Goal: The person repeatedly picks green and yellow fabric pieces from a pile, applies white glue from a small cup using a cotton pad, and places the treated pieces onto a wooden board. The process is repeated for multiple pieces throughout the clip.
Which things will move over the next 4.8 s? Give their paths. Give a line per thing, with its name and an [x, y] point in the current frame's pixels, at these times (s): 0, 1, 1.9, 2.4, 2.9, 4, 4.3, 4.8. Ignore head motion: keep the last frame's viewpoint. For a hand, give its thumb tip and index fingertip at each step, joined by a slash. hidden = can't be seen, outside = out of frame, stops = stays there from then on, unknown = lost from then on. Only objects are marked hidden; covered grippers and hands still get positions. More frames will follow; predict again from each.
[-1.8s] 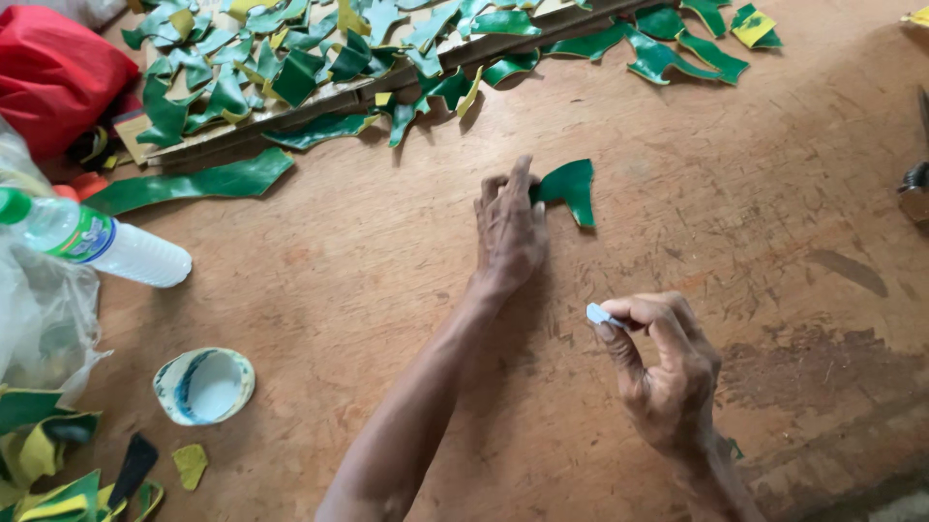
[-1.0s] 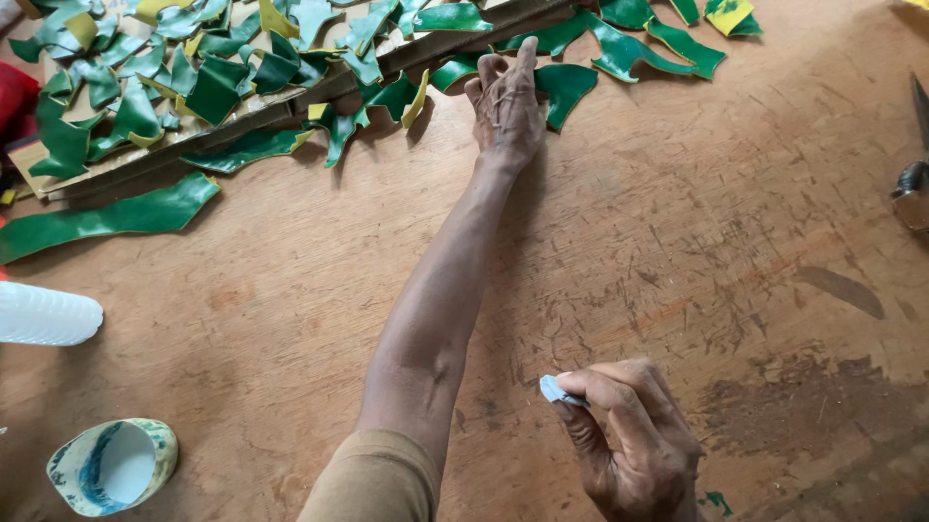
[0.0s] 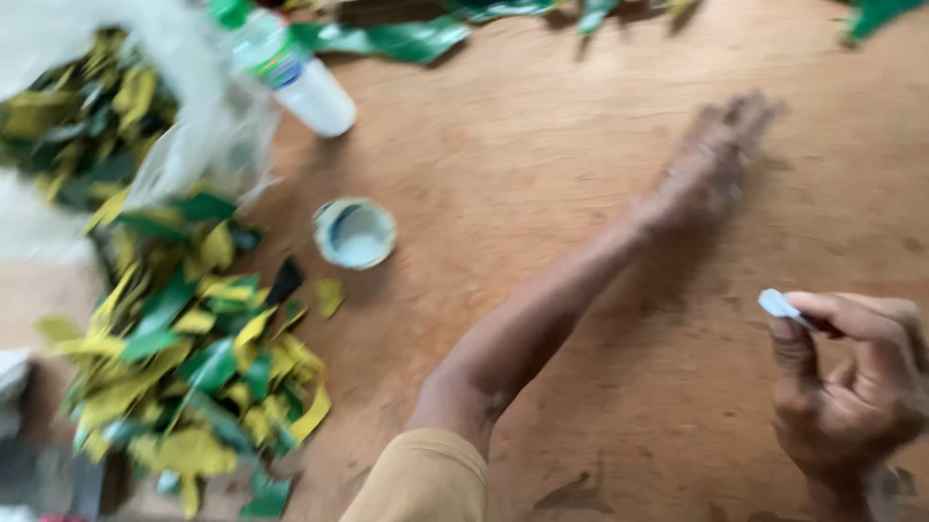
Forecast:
small white cotton pad: [778, 304] [426, 368] [417, 377] [485, 341] [509, 354] [545, 410] [552, 442] [543, 414]
long curved green and yellow fabric piece: hidden [213, 385] [264, 414] [440, 394] [440, 380] [423, 398] stops
left hand: [735, 159]/[778, 105] [199, 384]/[191, 351] [259, 396]/[262, 384] [423, 371]/[425, 362] [425, 387]/[441, 358] [487, 457]/[471, 399] [486, 453]/[471, 394] [463, 449]/[460, 387]
right hand: [771, 316]/[793, 307] [427, 373]/[435, 363] [418, 375]/[423, 359] [480, 348]/[489, 328] [512, 363]/[511, 343] [552, 418]/[544, 399] [564, 445]/[559, 438] [555, 414]/[551, 401]

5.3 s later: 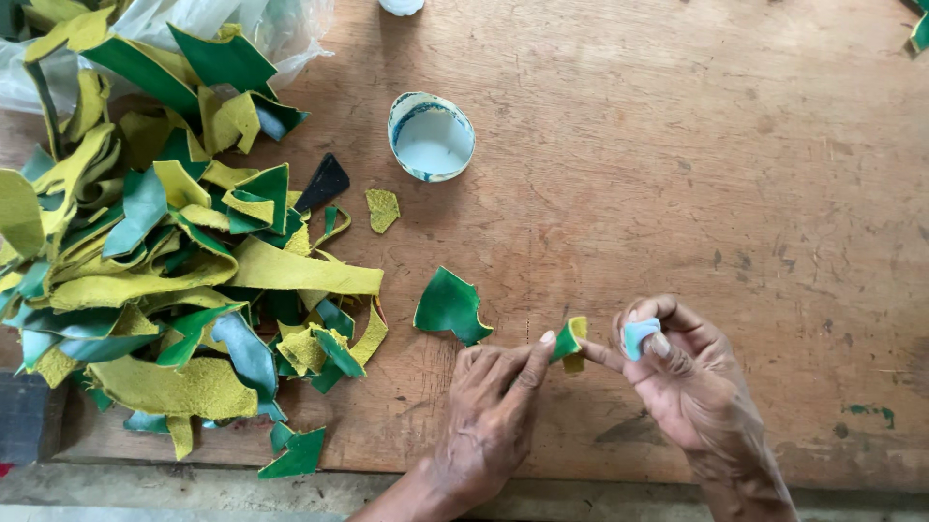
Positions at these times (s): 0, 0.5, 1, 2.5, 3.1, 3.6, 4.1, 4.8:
small white cotton pad: [640, 336] [630, 369] [649, 383] [639, 315] [648, 306] [671, 293] [654, 290] [641, 290]
long curved green and yellow fabric piece: [486, 331] [493, 332] [499, 335] [562, 360] [538, 349] [506, 338] [515, 333] [537, 325]
left hand: [532, 392]/[547, 333] [530, 396]/[553, 348] [553, 402]/[566, 367] [519, 406]/[539, 371] [535, 404]/[553, 353] [574, 412]/[596, 336] [607, 408]/[583, 314] [510, 310]/[488, 267]
right hand: [655, 343]/[639, 326] [646, 379]/[628, 365] [661, 389]/[640, 377] [654, 318]/[645, 301] [662, 312]/[654, 296] [689, 299]/[682, 284] [666, 292]/[663, 277] [650, 298]/[646, 280]

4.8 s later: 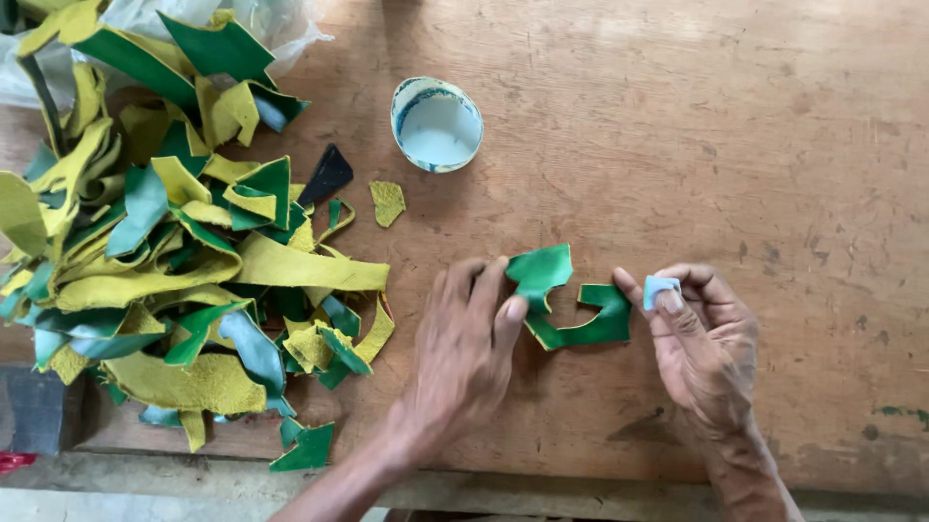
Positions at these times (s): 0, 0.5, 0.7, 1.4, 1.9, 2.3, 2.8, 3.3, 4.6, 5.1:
small white cotton pad: [660, 291] [658, 305] [664, 307] [673, 306] [614, 230] [442, 254] [472, 308] [534, 251] [467, 157] [427, 140]
long curved green and yellow fabric piece: [549, 326] [552, 328] [543, 334] [544, 304] [540, 296] [526, 304] [527, 337] [537, 320] [537, 303] [531, 286]
left hand: [522, 311]/[499, 265] [522, 292]/[520, 266] [512, 310]/[515, 251] [567, 360]/[627, 315] [596, 372]/[639, 338] [574, 409]/[621, 384] [571, 438]/[594, 379] [598, 413]/[595, 391] [594, 432]/[588, 325] [544, 405]/[562, 308]
right hand: [670, 300]/[666, 282] [667, 308]/[664, 290] [669, 311]/[666, 291] [685, 310]/[680, 289] [624, 247]/[627, 228] [459, 256]/[449, 247] [490, 296]/[481, 287] [542, 258]/[532, 246] [478, 165]/[470, 151] [433, 147]/[424, 136]

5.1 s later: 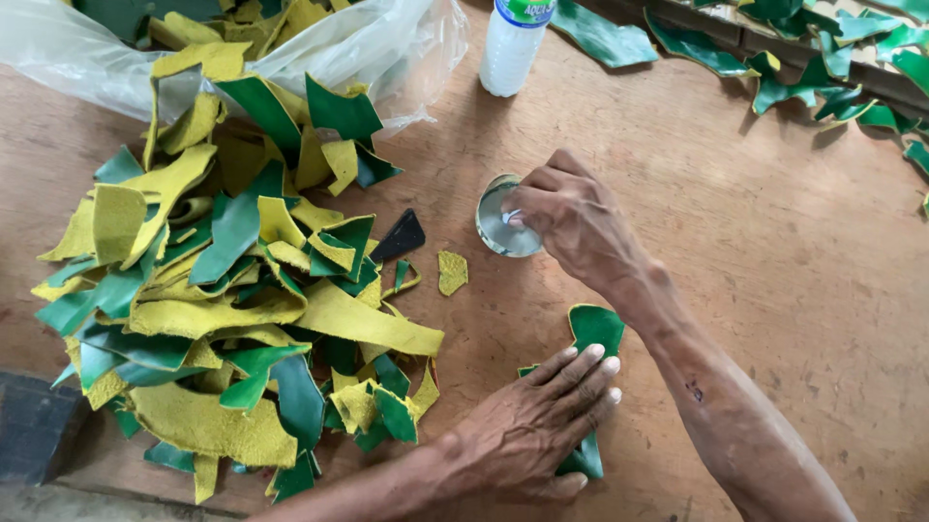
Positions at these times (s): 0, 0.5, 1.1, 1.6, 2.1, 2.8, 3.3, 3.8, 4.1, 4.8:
small white cotton pad: [511, 218] [530, 200] [514, 215] [625, 323] [634, 315] [605, 302] [611, 298] [639, 334] [607, 356] [566, 387]
long curved green and yellow fabric piece: [581, 362] [580, 357] [575, 361] [582, 359] [587, 353] [581, 358] [581, 352] [586, 359] [574, 363] [560, 373]
left hand: [586, 482]/[611, 389] [594, 454]/[608, 382] [589, 455]/[596, 374] [592, 460]/[592, 375] [591, 463]/[585, 375] [566, 443]/[583, 375] [569, 443]/[580, 379] [568, 446]/[577, 382] [567, 453]/[556, 385] [564, 456]/[555, 402]
right hand: [515, 224]/[510, 214] [527, 202]/[527, 195] [520, 199]/[518, 192] [630, 331]/[627, 317] [634, 331]/[635, 319] [605, 310]/[603, 306] [613, 319]/[604, 312] [626, 341]/[632, 330] [603, 356]/[606, 342] [582, 380]/[571, 365]

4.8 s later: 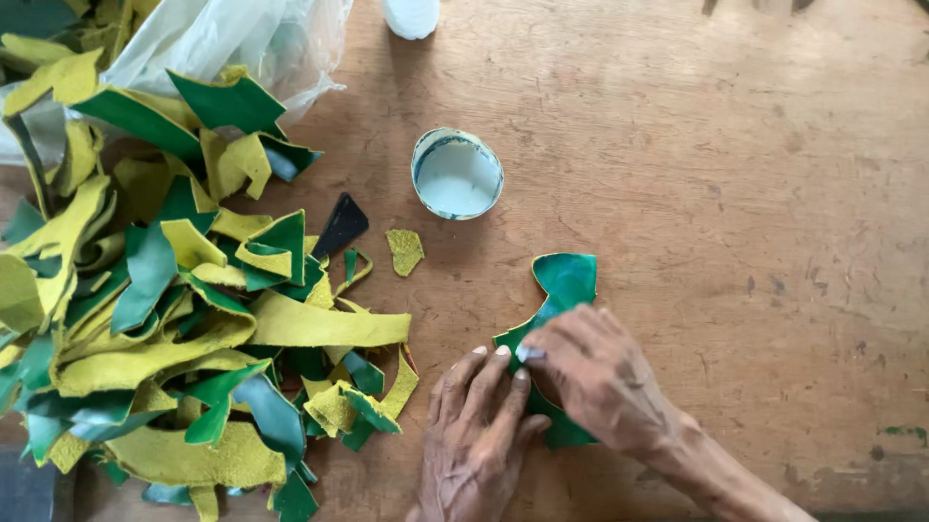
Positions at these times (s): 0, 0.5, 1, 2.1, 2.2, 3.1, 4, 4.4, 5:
small white cotton pad: [527, 352] [510, 359] [530, 327] [528, 399] [526, 376] [544, 356] [590, 389] [556, 422] [557, 415]
long curved green and yellow fabric piece: [523, 336] [523, 359] [548, 370] [542, 329] [543, 329] [507, 327] [526, 326] [531, 335] [529, 333]
left hand: [541, 420]/[520, 368] [540, 421]/[495, 372] [573, 479]/[565, 414] [513, 403]/[512, 382] [509, 404]/[505, 387] [513, 415]/[499, 348] [514, 415]/[514, 355] stops
right hand: [544, 341]/[528, 329] [537, 360]/[511, 341] [543, 346]/[535, 332] [551, 393]/[529, 377] [551, 392]/[533, 377] [559, 376]/[557, 363] [583, 392]/[577, 377] [561, 417]/[552, 401] [562, 408]/[558, 395]

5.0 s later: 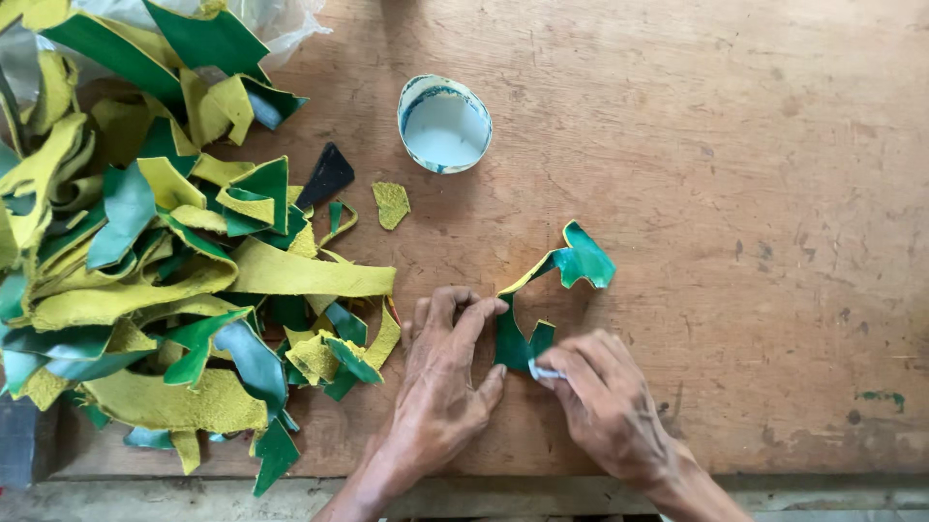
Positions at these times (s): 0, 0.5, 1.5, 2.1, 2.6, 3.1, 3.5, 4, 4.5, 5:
small white cotton pad: [543, 371] [511, 362] [638, 330] [613, 301] [575, 293] [744, 277] [813, 265] [866, 244] [853, 233] [869, 230]
long curved green and yellow fabric piece: [520, 290] [516, 291] [550, 286] [555, 306] [547, 306] [626, 245] [725, 136] [768, 70] [768, 70] [825, 54]
left hand: [498, 377]/[501, 304] [491, 382]/[502, 307] [540, 283]/[527, 242] [565, 351]/[562, 294] [543, 357]/[548, 280] [625, 260]/[622, 206] [766, 97]/[753, 115] [763, 15]/outside [760, 169]/[720, 3] [824, 71]/outside
right hand: [549, 366]/[545, 352] [528, 369]/[515, 352] [643, 338]/[648, 315] [618, 316]/[614, 288] [591, 291]/[585, 274] [744, 283]/[770, 266] [805, 275]/[833, 254] [860, 261]/[887, 240] [848, 243]/[875, 223] [859, 239]/[891, 218]

